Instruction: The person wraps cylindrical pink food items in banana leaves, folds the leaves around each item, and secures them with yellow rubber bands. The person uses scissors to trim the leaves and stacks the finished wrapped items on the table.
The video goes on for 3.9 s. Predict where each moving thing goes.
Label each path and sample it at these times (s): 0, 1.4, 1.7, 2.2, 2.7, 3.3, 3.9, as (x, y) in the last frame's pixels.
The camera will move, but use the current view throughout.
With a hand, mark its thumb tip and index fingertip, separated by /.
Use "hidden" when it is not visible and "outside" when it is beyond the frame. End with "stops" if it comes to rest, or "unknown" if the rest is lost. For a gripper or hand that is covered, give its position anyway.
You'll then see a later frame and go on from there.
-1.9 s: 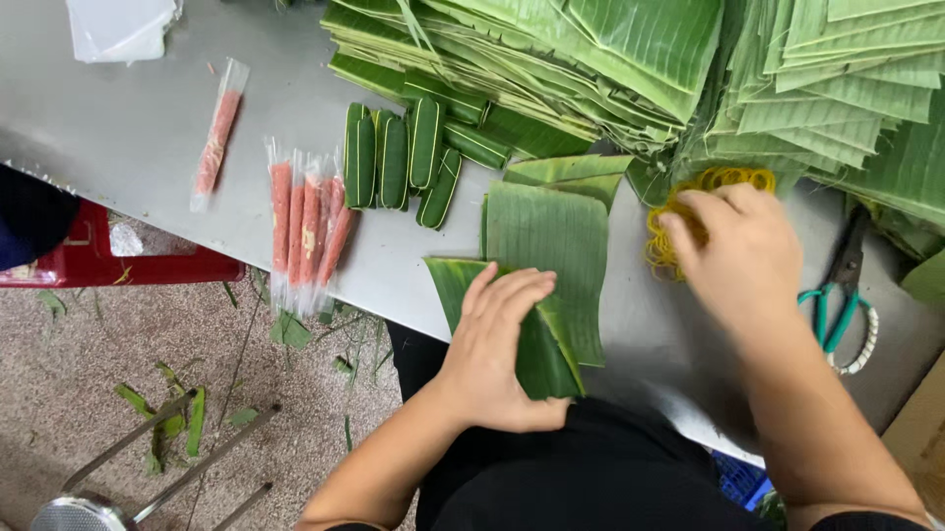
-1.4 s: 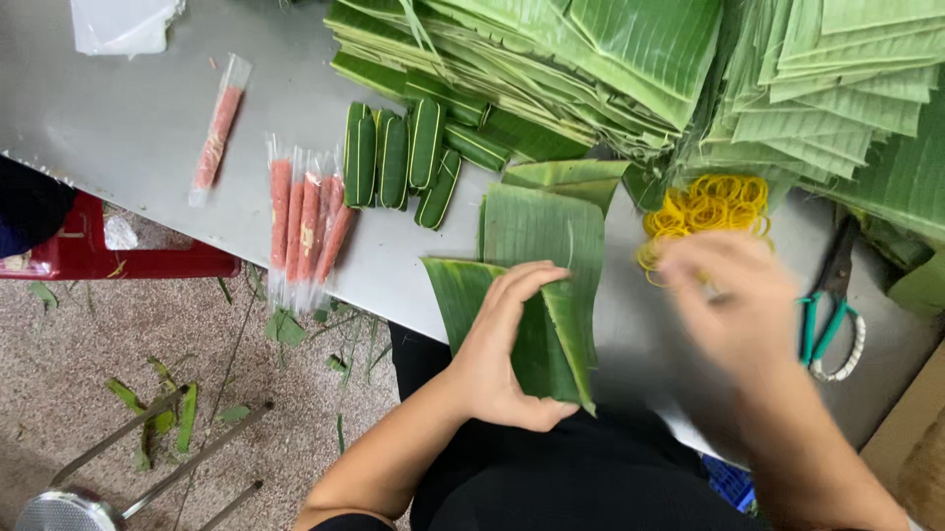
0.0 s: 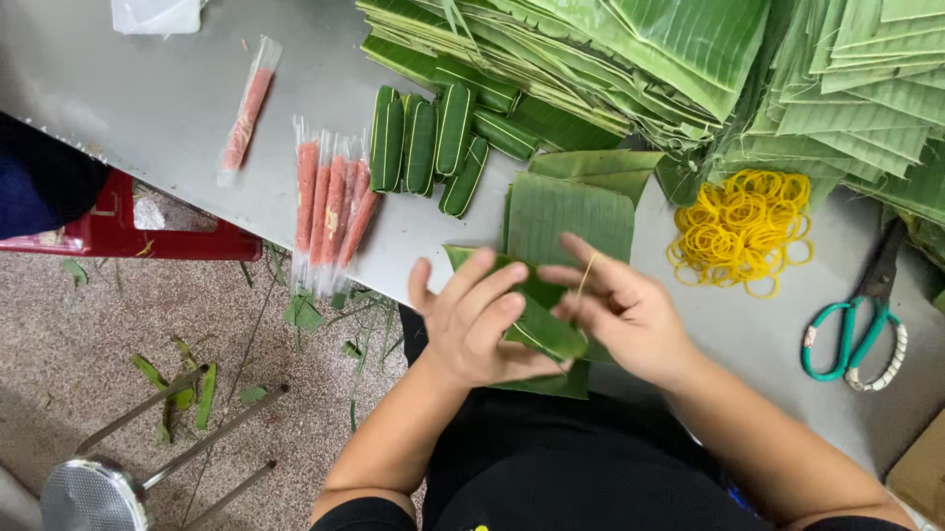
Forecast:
banana leaf wrapped roll: (540, 327) (402, 134) stops
banana leaf piece: (517, 317) (515, 286) (569, 240) (578, 274) stops
pale banana leaf sheet: hidden hidden hidden hidden (682, 75) (383, 185) (510, 222)
pale banana leaf sheet: hidden hidden hidden hidden hidden (652, 54) (667, 38)
left hand: (584, 353)/(519, 292) (420, 246)/(413, 218) (533, 316)/(540, 284) (555, 284)/(519, 201) (531, 269)/(535, 229) (342, 211)/(359, 180) (497, 260)/(501, 232)
right hand: (582, 299)/(565, 241) (554, 347)/(545, 322) (626, 287)/(636, 255) (644, 33)/(647, 10) outside (840, 132)/(833, 136) (587, 310)/(577, 284)

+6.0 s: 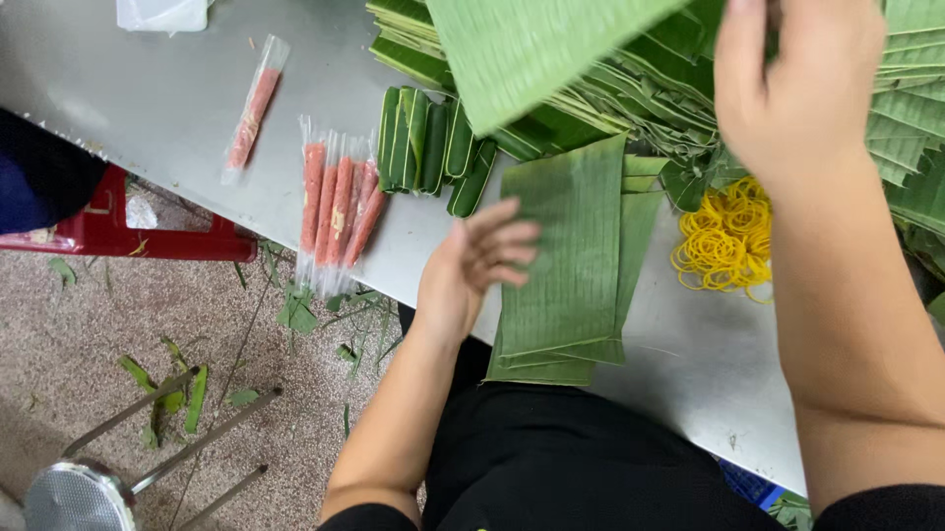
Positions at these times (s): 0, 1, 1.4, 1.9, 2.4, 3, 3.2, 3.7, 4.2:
pale banana leaf sheet: (539, 44) (520, 256) (468, 168) (423, 143) (408, 185) (310, 199) (483, 292) (539, 268) (496, 228)
pale banana leaf sheet: hidden hidden (528, 229) (538, 243) (559, 258) (842, 209) hidden hidden hidden
left hand: (462, 224)/(515, 207) (436, 239)/(434, 200) (486, 257)/(480, 225) (464, 276)/(480, 223) (498, 299)/(500, 243) (309, 215)/(345, 182) (465, 224)/(481, 191) (523, 260)/(521, 243) (533, 273)/(531, 245)

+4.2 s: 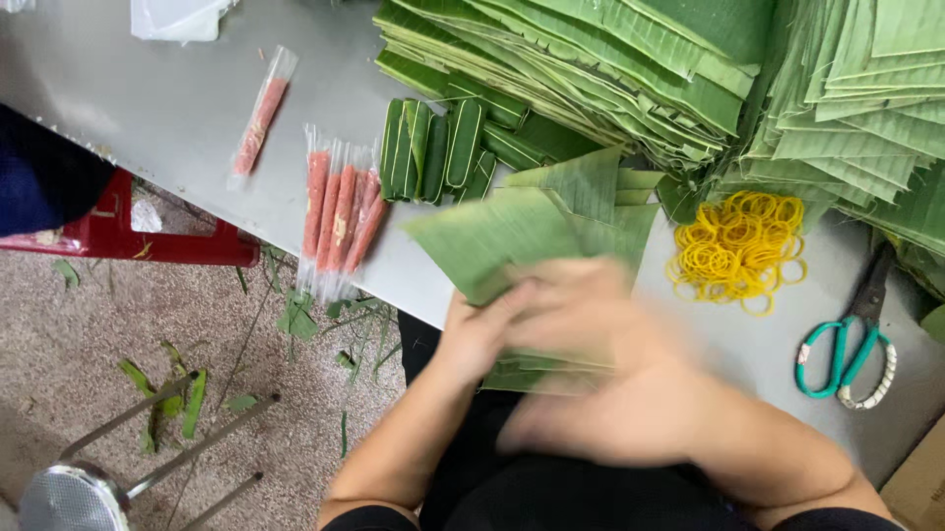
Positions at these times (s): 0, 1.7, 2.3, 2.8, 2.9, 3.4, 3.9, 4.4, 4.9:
pale banana leaf sheet: (495, 243) (486, 275) (429, 146) (217, 237) (166, 264) (416, 231) (558, 337) (571, 387) (593, 272)
large dark banana leaf: (716, 30) hidden (673, 103) (715, 63) (747, 65) (624, 75) (604, 72) stops
left hand: (531, 287)/(529, 259) (491, 268)/(518, 247) (493, 202)/(515, 181) (295, 205)/(301, 198) (214, 218)/(232, 216) (448, 279)/(478, 217) (520, 302)/(554, 285) (576, 366)/(589, 353) (448, 274)/(437, 252)

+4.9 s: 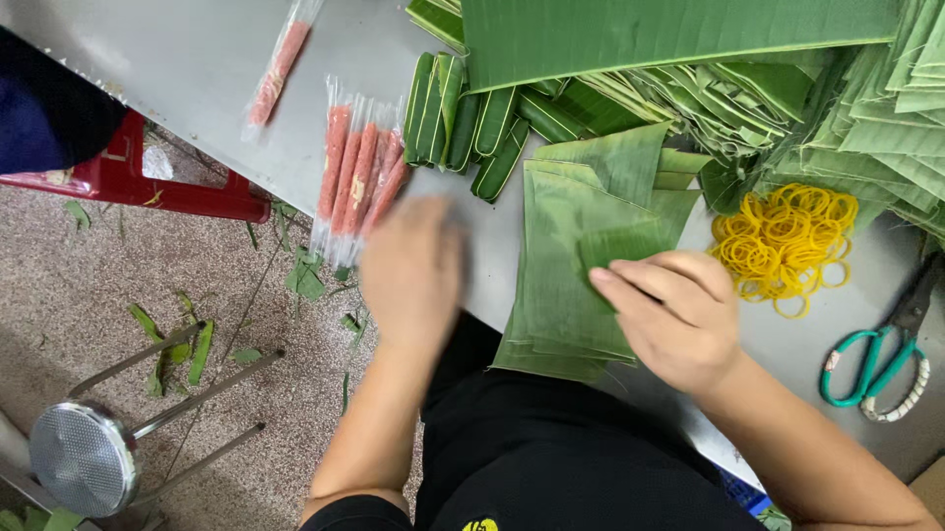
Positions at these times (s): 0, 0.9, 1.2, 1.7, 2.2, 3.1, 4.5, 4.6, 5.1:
banana leaf wrapped roll: hidden hidden hidden hidden (595, 273) (575, 298) (592, 256) (584, 249) (586, 211)
pink sausage in plastic sleeve: (385, 196) (598, 287) (592, 281) (610, 279) hidden hidden hidden hidden hidden
pale banana leaf sheet: (620, 254) (599, 246) (599, 246) (602, 244) hidden hidden hidden hidden hidden
left hand: (465, 245)/(456, 221) (537, 280)/(549, 271) (542, 278)/(520, 287) (579, 311)/(583, 273) (580, 288)/(574, 263) (582, 304)/(595, 288) (578, 269)/(585, 236) (574, 272)/(583, 237) (575, 236)/(580, 180)
right hand: (615, 301)/(594, 275) (606, 308)/(607, 303) (618, 295)/(635, 305) (607, 312)/(605, 278) (601, 291)/(605, 258) (616, 194)/(618, 175) (595, 279)/(600, 244) (596, 266)/(603, 228) (594, 235)/(602, 192)

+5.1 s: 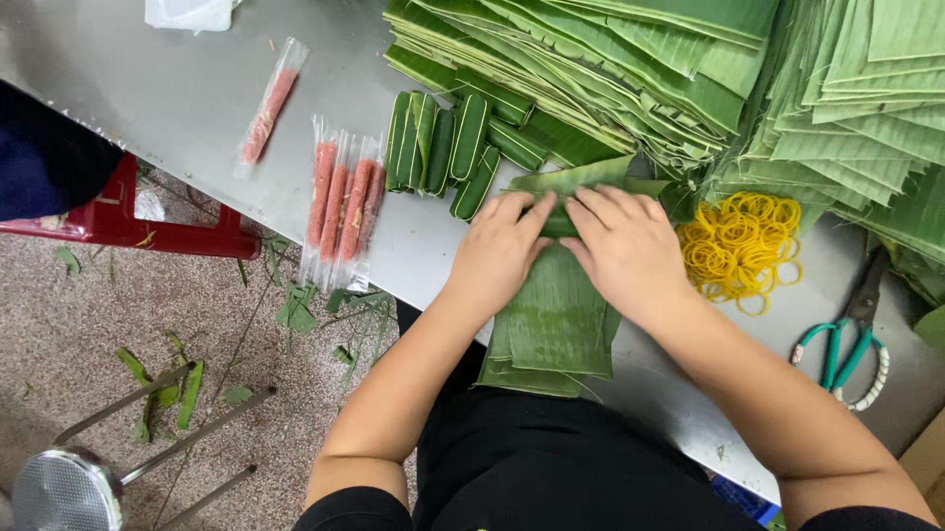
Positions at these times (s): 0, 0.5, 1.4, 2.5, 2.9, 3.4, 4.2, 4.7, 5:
banana leaf wrapped roll: (558, 221) (549, 281) (551, 310) (589, 326) (607, 343) (584, 335) (499, 307) (548, 290) (498, 274)
yellow rubber band: hidden hidden hidden hidden hidden hidden (579, 277) (566, 296) (557, 311)
left hand: (551, 246)/(550, 193) (553, 298)/(557, 278) (557, 355)/(555, 269) (562, 349)/(604, 284) (596, 384)/(599, 300) (585, 389)/(562, 276) (511, 315)/(502, 251) (543, 329)/(553, 247) (535, 307)/(463, 226)
right hand: (568, 243)/(571, 203) (567, 308)/(566, 249) (567, 339)/(548, 285) (610, 299)/(595, 290) (624, 308)/(606, 304) (730, 228)/(735, 224) (680, 272)/(653, 274) (559, 345)/(563, 335) (640, 334)/(573, 333)

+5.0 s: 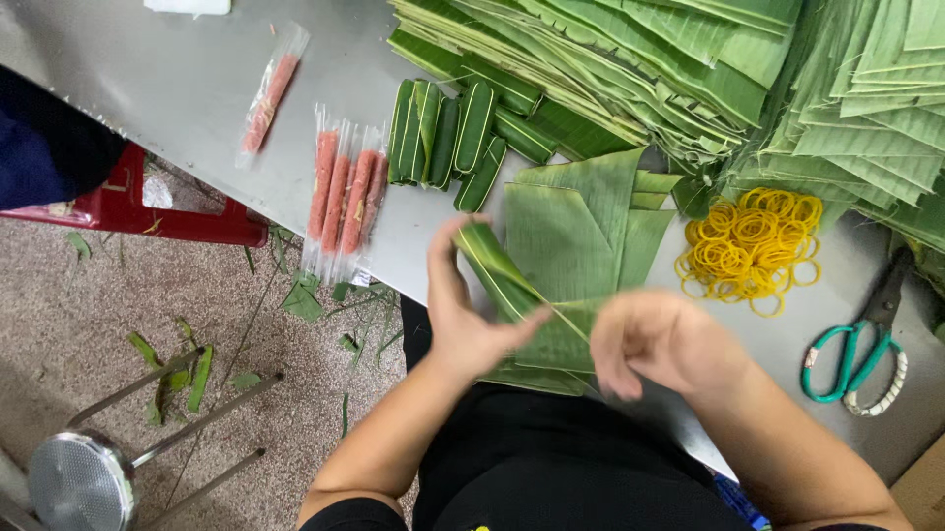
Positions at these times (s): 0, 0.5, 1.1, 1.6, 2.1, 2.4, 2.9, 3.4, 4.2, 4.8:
banana leaf wrapped roll: (499, 274) (556, 297) (544, 354) (500, 222) (479, 252) (435, 268) (419, 89) hidden hidden hidden
yellow rubber band: (558, 313) (592, 308) (548, 354) hidden hidden hidden hidden hidden hidden hidden
bunch of banana leaf rolls: (456, 136) (456, 136) (456, 136) (456, 136) (456, 136) (456, 136) (470, 135) (484, 160) (525, 282) (531, 295)
left hand: (536, 309)/(464, 224) (581, 342)/(536, 243) (518, 417)/(558, 291) (496, 219)/(501, 183) (487, 271)/(458, 222) (456, 281)/(432, 232) (472, 98)/(399, 74) (492, 144)/(438, 54) (544, 367)/(482, 231) (525, 335)/(488, 244)
right hand: (642, 339)/(574, 335) (591, 344)/(567, 297) (588, 308)/(570, 304) (509, 150)/(499, 79) (505, 142)/(505, 44) (541, 174)/(544, 115) (511, 125)/(500, 117) (485, 195)/(517, 79) (548, 357)/(560, 203) (539, 342)/(516, 230)

